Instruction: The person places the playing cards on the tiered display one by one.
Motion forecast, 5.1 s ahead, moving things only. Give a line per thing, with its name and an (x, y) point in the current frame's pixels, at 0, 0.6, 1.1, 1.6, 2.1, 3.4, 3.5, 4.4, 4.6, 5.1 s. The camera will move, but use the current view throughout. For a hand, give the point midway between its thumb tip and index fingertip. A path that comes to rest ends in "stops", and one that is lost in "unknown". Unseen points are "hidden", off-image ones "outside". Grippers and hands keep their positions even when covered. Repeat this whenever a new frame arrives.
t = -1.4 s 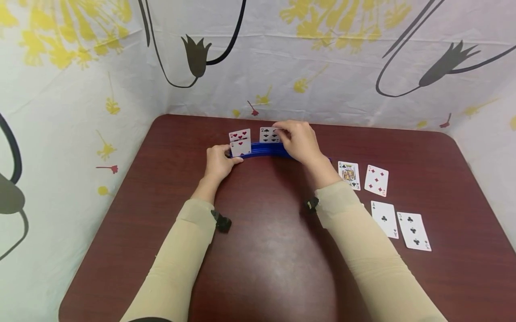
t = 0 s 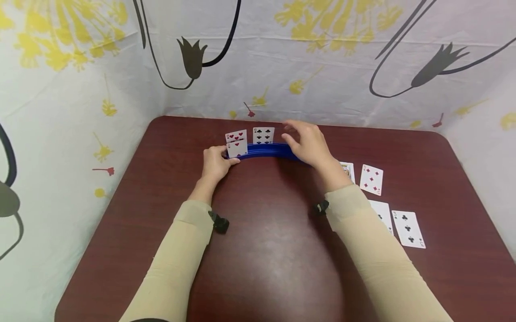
three of clubs playing card: (408, 229) (408, 229) (408, 229) (408, 229) (408, 229) (408, 229) (408, 229) (415, 234) (414, 234) (418, 226)
right hand: (287, 129) (315, 130) (335, 135) (347, 144) (356, 151) (394, 185) (394, 188) (407, 220) (409, 223) (418, 220)

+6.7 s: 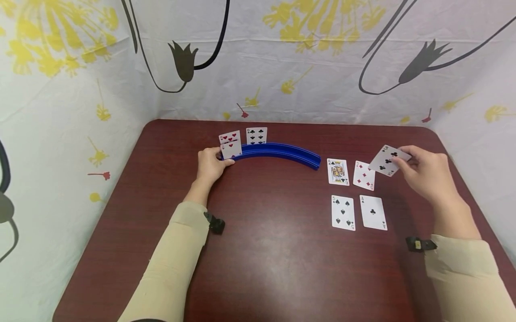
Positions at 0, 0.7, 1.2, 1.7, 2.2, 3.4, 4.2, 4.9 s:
three of clubs playing card: (389, 161) (368, 149) (351, 144) (337, 141) (323, 142) (299, 145) (285, 145) (272, 146)
right hand: (401, 156) (379, 142) (362, 137) (348, 133) (332, 136) (307, 137) (292, 139) (279, 139)

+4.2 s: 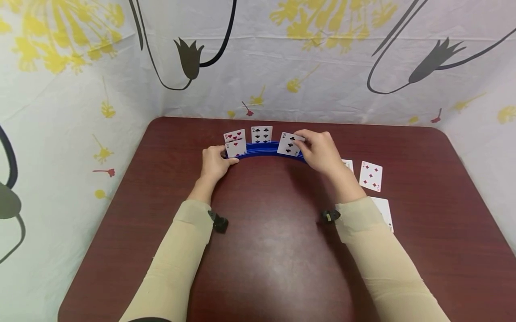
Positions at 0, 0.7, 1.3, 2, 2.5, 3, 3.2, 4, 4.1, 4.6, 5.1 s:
three of clubs playing card: (290, 145) (277, 145) (267, 144) stops
right hand: (298, 138) (285, 139) (277, 138) (270, 140) (272, 140) (281, 141) (284, 141) (300, 142) (301, 142) (313, 143) (324, 144)

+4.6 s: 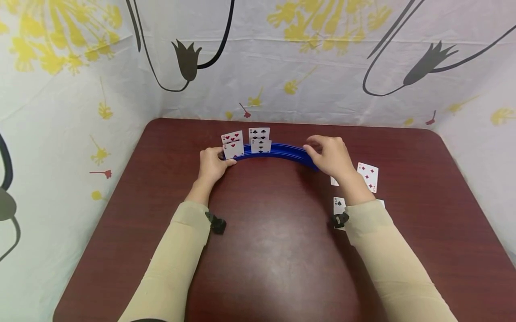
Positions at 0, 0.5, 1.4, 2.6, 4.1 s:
right hand: (310, 144) (320, 145) (337, 147) (358, 156) (371, 174)

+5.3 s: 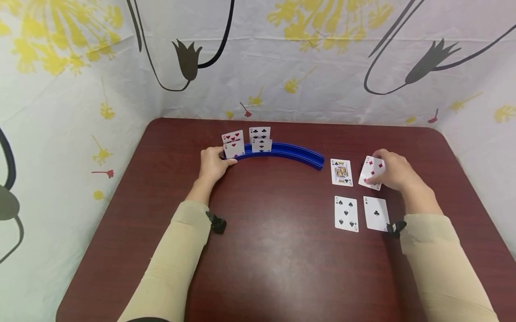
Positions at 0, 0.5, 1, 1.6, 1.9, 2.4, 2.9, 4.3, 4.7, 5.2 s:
five of diamonds playing card: (372, 173) (375, 168) (376, 161) (371, 151) (364, 147) (349, 141) (334, 139) (299, 137) (290, 135) (286, 138)
right hand: (377, 169) (386, 159) (386, 153) (382, 141) (375, 136) (358, 130) (343, 129) (305, 129) (296, 128) (291, 132)

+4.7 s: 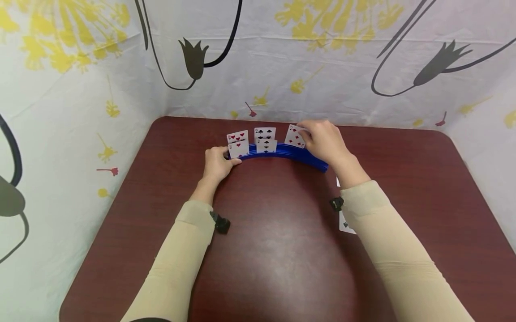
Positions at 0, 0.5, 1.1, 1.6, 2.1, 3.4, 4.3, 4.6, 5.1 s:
right hand: (302, 129) (296, 133) (304, 134) (319, 134) (331, 142) (353, 165) (370, 187) (378, 198) (389, 215)

